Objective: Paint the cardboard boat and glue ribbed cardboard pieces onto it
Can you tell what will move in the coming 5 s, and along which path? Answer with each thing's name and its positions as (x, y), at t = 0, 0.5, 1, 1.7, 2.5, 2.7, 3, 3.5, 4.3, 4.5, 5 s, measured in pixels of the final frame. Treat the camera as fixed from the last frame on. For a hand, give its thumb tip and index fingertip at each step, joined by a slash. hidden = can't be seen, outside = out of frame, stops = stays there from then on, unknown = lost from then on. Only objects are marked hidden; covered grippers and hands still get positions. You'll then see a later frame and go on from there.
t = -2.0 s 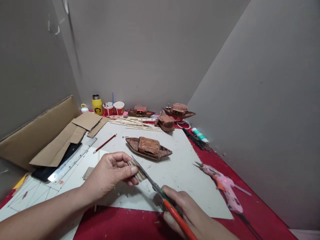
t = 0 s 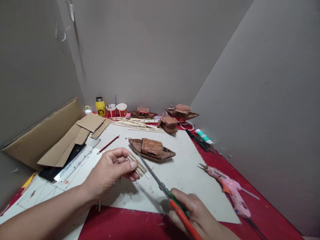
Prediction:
scissors with green and orange handles: (167, 193) (155, 193) (156, 193) (156, 193) (156, 193) (156, 193) (156, 193) (158, 196) (177, 196) (169, 186) (164, 187)
small ribbed cardboard piece: (138, 166) (139, 154) (153, 159) (155, 152) (154, 150) (154, 153) (151, 164) (152, 180) (124, 176) (134, 175) (142, 162)
left hand: (140, 162)/(133, 162) (137, 153)/(133, 159) (153, 156)/(148, 163) (140, 149)/(138, 148) (141, 150)/(140, 150) (146, 151)/(145, 157) (154, 164)/(148, 167) (158, 182)/(150, 180) (127, 178)/(119, 163) (139, 173)/(129, 164) (144, 159)/(138, 157)
right hand: (165, 210)/(179, 216) (170, 208)/(173, 206) (165, 168)/(158, 166) (162, 159)/(158, 157) (161, 157)/(159, 157) (161, 161)/(159, 161) (162, 176)/(158, 171) (166, 187)/(165, 190) (186, 229)/(188, 226) (178, 221)/(182, 216) (167, 215)/(172, 209)

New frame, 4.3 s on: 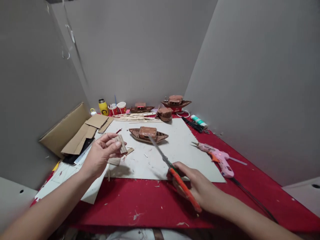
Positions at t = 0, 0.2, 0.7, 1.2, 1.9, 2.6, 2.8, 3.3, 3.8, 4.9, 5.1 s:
scissors with green and orange handles: (171, 167) (163, 159) (159, 160) (162, 165) (163, 166) (161, 162) (163, 161) (171, 167) (169, 188) (151, 161) (151, 161)
small ribbed cardboard piece: (122, 144) (128, 141) (134, 136) (136, 139) (136, 141) (137, 141) (134, 142) (107, 146) (115, 153) (140, 148) (146, 151)
left hand: (123, 142)/(118, 138) (130, 138)/(125, 136) (135, 133)/(132, 134) (138, 135)/(134, 137) (138, 137)/(134, 138) (137, 138)/(134, 139) (134, 138)/(131, 138) (107, 143)/(106, 141) (115, 151)/(114, 146) (138, 144)/(134, 146) (143, 147)/(141, 148)
right hand: (173, 180)/(174, 179) (165, 174)/(167, 171) (158, 174)/(162, 170) (158, 177)/(165, 175) (159, 170)/(166, 176) (158, 166)/(169, 174) (159, 165)/(171, 173) (173, 171)/(183, 177) (175, 197)/(182, 200) (150, 160)/(149, 157) (149, 154)/(152, 159)

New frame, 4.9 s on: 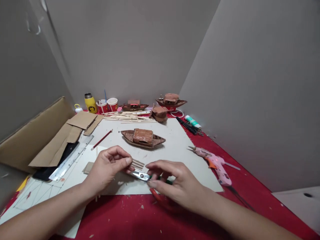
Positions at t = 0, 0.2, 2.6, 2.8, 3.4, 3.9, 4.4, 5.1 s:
scissors with green and orange handles: (149, 179) (149, 179) (154, 169) (154, 172) (152, 169) (153, 172) stops
small ribbed cardboard piece: (137, 164) (144, 167) (121, 148) (121, 148) (123, 149) (123, 151) (126, 153) (128, 156)
left hand: (134, 159)/(129, 160) (140, 162)/(137, 162) (124, 146)/(117, 143) (124, 146)/(118, 142) (127, 148)/(118, 143) (126, 149)/(118, 145) (128, 151)/(119, 146) (131, 154)/(121, 148)
right hand: (149, 179)/(147, 173) (148, 171)/(150, 176) (157, 196)/(156, 183) (156, 193)/(160, 186) (154, 188)/(161, 179) (153, 183)/(161, 183) (154, 179)/(161, 180) (154, 180)/(162, 183)

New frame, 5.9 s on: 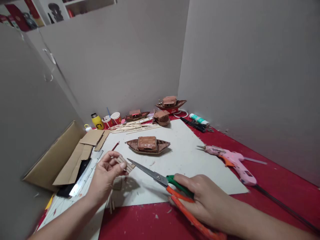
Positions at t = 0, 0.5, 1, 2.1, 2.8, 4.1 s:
small ribbed cardboard piece: (126, 164) (109, 169) (153, 165) (147, 161) (152, 173) hidden
left hand: (126, 163)/(119, 157) (107, 169)/(107, 171) (152, 161)/(153, 172) (130, 149)/(128, 151) (131, 160)/(132, 163) (151, 159)/(151, 168)
right hand: (170, 194)/(181, 199) (176, 194)/(178, 189) (162, 173)/(157, 170) (155, 162)/(151, 163) (160, 173)/(160, 177) (153, 164)/(152, 164)

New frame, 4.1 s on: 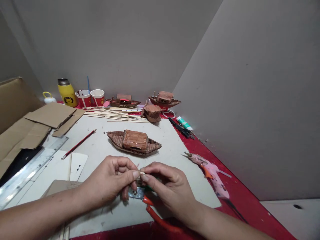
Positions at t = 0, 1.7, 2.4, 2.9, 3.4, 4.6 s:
short thin wooden stick: (141, 173) (129, 171) (131, 175) (138, 181) (143, 156) (135, 150)
left hand: (144, 171)/(139, 181) (136, 175)/(132, 173) (135, 183)/(136, 169) (137, 189)/(135, 181) (132, 171)/(131, 167) (124, 154)/(123, 141)

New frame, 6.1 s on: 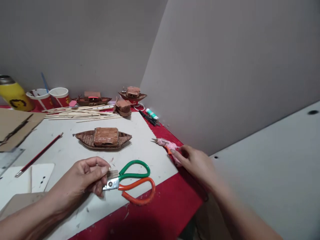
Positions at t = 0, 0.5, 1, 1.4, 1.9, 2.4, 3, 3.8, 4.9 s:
pink hot glue gun: (173, 149) (171, 148) (170, 140) (168, 130) (144, 127) (190, 141) (142, 174) (140, 172) (161, 159)
brown cardboard boat with canopy: (105, 139) (105, 139) (105, 139) (105, 139) (109, 142) (105, 147) stops
short thin wooden stick: (109, 171) (105, 171) (104, 170) (78, 147) (77, 137) (79, 142) (110, 168) (110, 167) (110, 161)
left hand: (112, 167)/(110, 173) (107, 169)/(109, 168) (106, 165)/(98, 173) (77, 140)/(75, 148) (78, 132)/(74, 139) (80, 137)/(74, 142) (103, 177)/(110, 172) (104, 175)/(109, 175) (102, 170)/(109, 164)
right hand: (173, 150)/(179, 154) (173, 153)/(172, 153) unknown

